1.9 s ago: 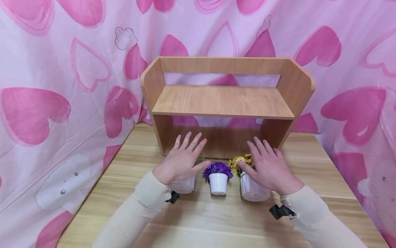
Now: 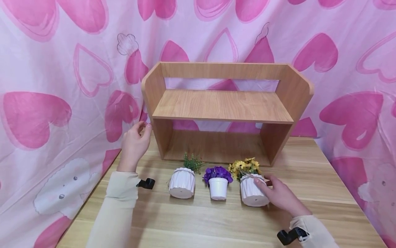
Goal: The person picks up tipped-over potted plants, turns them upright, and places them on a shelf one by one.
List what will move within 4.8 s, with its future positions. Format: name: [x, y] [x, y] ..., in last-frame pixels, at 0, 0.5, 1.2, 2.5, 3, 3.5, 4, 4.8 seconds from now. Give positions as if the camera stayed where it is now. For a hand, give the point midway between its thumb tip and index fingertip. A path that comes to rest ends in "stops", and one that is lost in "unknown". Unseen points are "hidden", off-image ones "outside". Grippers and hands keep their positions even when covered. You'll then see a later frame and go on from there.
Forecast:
yellow flowers in white ribbed pot: [252, 185] [252, 186] [253, 186] [255, 180] [256, 178] [254, 178] [255, 181] [255, 185]
left hand: [146, 123] [151, 114] [153, 110] [153, 112] [153, 112] stops
right hand: [261, 178] [260, 183] [259, 187] [264, 183] [266, 181] [262, 183] [261, 187] [263, 192]

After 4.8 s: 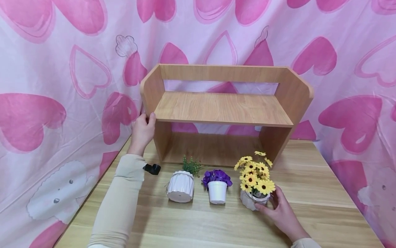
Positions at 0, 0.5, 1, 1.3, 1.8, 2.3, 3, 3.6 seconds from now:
yellow flowers in white ribbed pot: [256, 189] [256, 189] [256, 188] [256, 189] [255, 190] [260, 183] [270, 162] [276, 138]
right hand: [263, 195] [262, 192] [257, 192] [257, 192] [257, 194] [261, 186] [271, 164] [279, 142]

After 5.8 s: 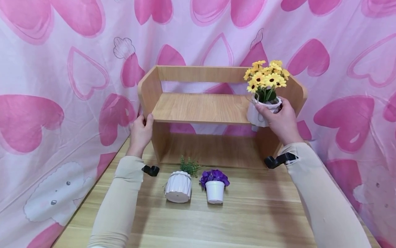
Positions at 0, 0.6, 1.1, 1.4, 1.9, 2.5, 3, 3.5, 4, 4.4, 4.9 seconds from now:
right hand: [268, 99] [266, 96] [267, 96] [274, 96] [284, 106] [272, 126] [256, 145] [241, 161] [231, 175] [227, 181] [225, 185]

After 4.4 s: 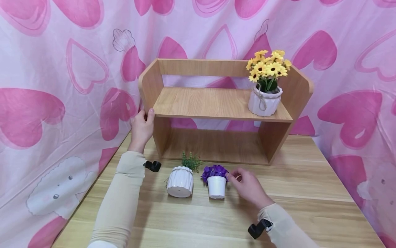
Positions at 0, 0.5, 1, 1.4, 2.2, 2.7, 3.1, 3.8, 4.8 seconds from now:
right hand: [229, 177] [227, 180] [221, 182] [220, 182] [220, 180] [222, 178] [222, 177] [222, 182] [223, 187]

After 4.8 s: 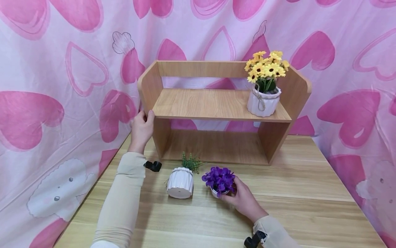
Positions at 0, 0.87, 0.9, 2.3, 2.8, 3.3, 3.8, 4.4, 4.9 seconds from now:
purple flowers in small white pot: [220, 183] [219, 182] [219, 182] [224, 173] [227, 163] [226, 149] [224, 135] [224, 114] [224, 102]
right hand: [223, 188] [221, 187] [221, 187] [227, 178] [229, 167] [228, 153] [225, 137] [225, 115] [225, 103]

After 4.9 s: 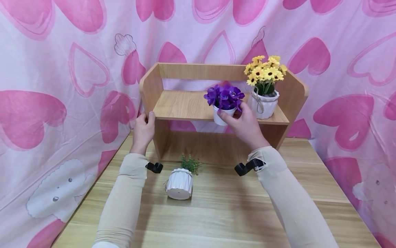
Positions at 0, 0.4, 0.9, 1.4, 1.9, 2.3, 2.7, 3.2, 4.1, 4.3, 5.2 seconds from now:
purple flowers in small white pot: [225, 104] [224, 102] [222, 99] stops
right hand: [225, 105] [224, 104] [222, 100] [222, 97] [231, 100] [240, 114] [229, 133] [216, 151] [196, 173] [192, 176] [184, 180]

